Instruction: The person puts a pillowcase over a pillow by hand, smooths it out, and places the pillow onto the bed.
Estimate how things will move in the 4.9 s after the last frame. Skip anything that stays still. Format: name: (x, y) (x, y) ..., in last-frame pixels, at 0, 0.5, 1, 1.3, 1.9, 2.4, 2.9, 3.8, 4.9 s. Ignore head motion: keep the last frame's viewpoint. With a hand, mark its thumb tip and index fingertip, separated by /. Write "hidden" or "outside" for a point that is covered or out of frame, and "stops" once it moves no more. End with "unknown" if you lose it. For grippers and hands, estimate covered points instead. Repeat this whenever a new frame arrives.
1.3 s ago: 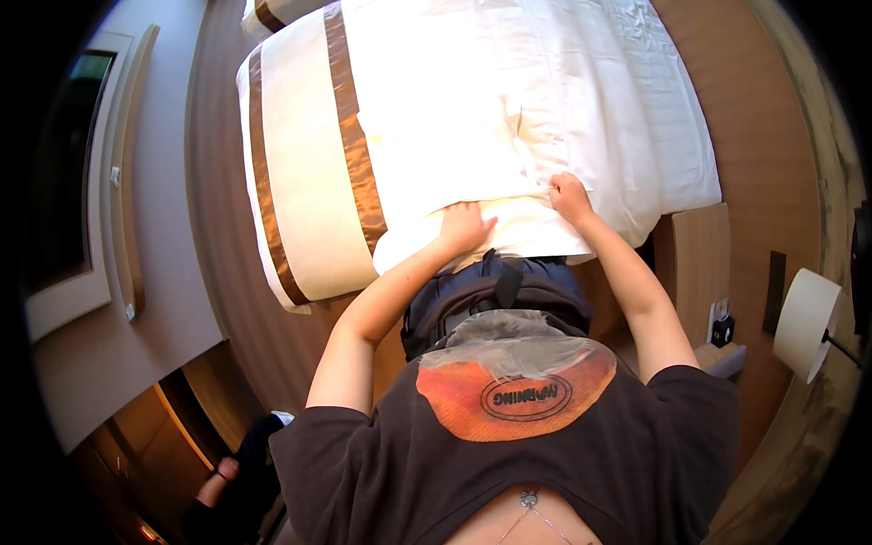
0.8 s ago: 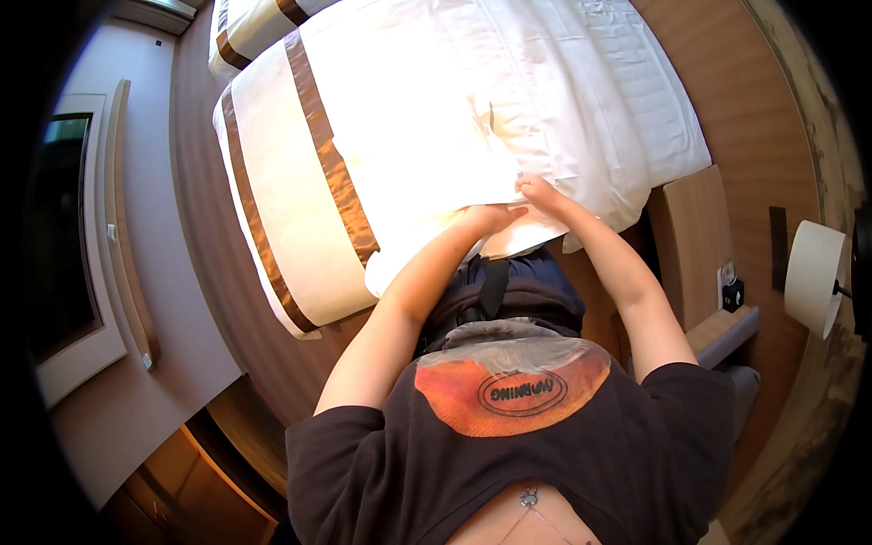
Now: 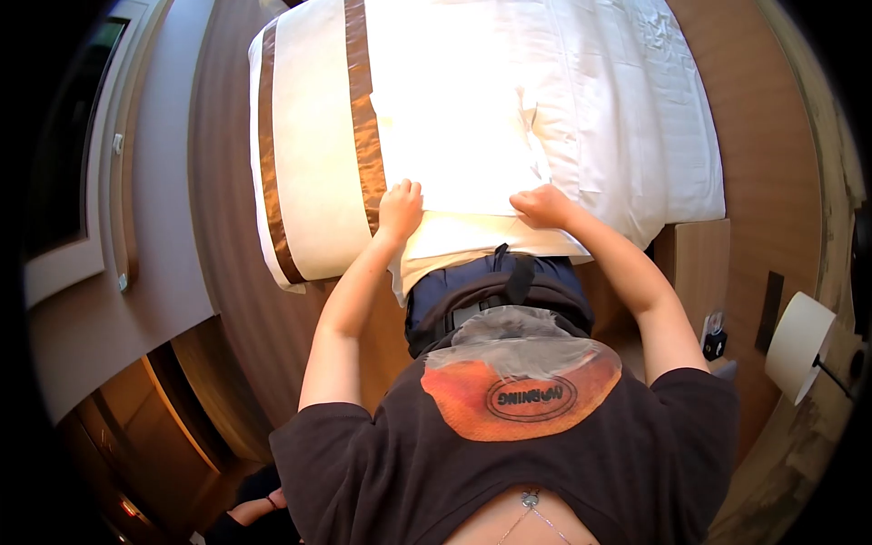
white pillow in pillowcase: (461, 166) (455, 174) (459, 166) (504, 132) (556, 126) (505, 160) (488, 144) (496, 145) (511, 208)
left hand: (418, 197)/(415, 195) (382, 262)/(387, 255) (429, 186)/(429, 167) (478, 117)/(467, 83) (506, 107)/(510, 99) (496, 73)/(489, 48) (483, 164)/(468, 118) (469, 161)/(463, 125) (423, 181)/(406, 181)
right hand: (519, 209)/(523, 206) (515, 231)/(509, 221) (469, 232)/(458, 178) (540, 111)/(543, 92) (662, 118)/(646, 107) (639, 126)/(657, 125) (493, 170)/(499, 127) (508, 158)/(517, 128) (568, 247)/(577, 260)

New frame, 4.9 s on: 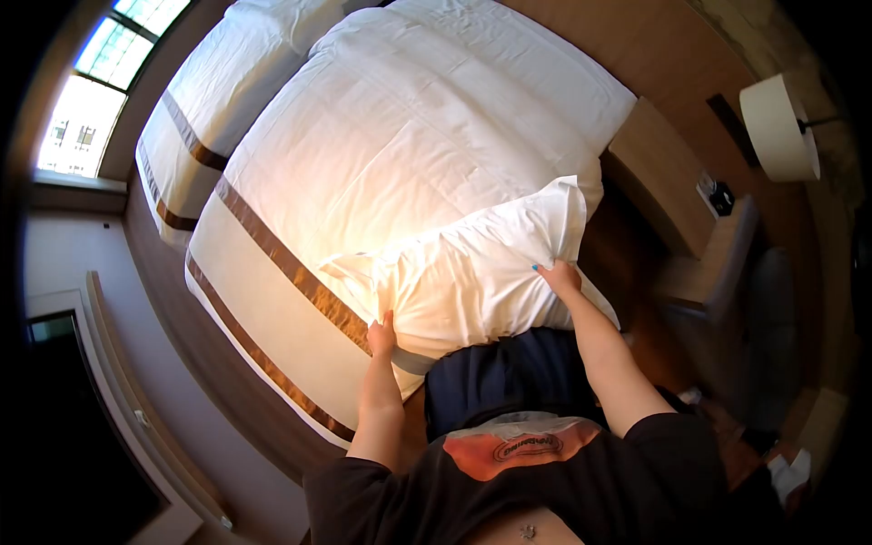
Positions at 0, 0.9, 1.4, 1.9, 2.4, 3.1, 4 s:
white pillow in pillowcase: (470, 272) (574, 230) (619, 195) (594, 113) (512, 40) (517, 48) (517, 48)
left hand: (388, 311)/(378, 318) (522, 228)/(498, 239) (588, 158)/(566, 167) (555, 42)/(541, 49) (532, 35)/(520, 23) (544, 124)/(535, 129) (615, 228)/(609, 234)
right hand: (534, 266)/(552, 266) (652, 252)/(653, 265) (688, 214)/(687, 226) (665, 121)/(664, 130) (568, 67)/(571, 76) (599, 122)/(596, 125) (635, 188)/(627, 186)

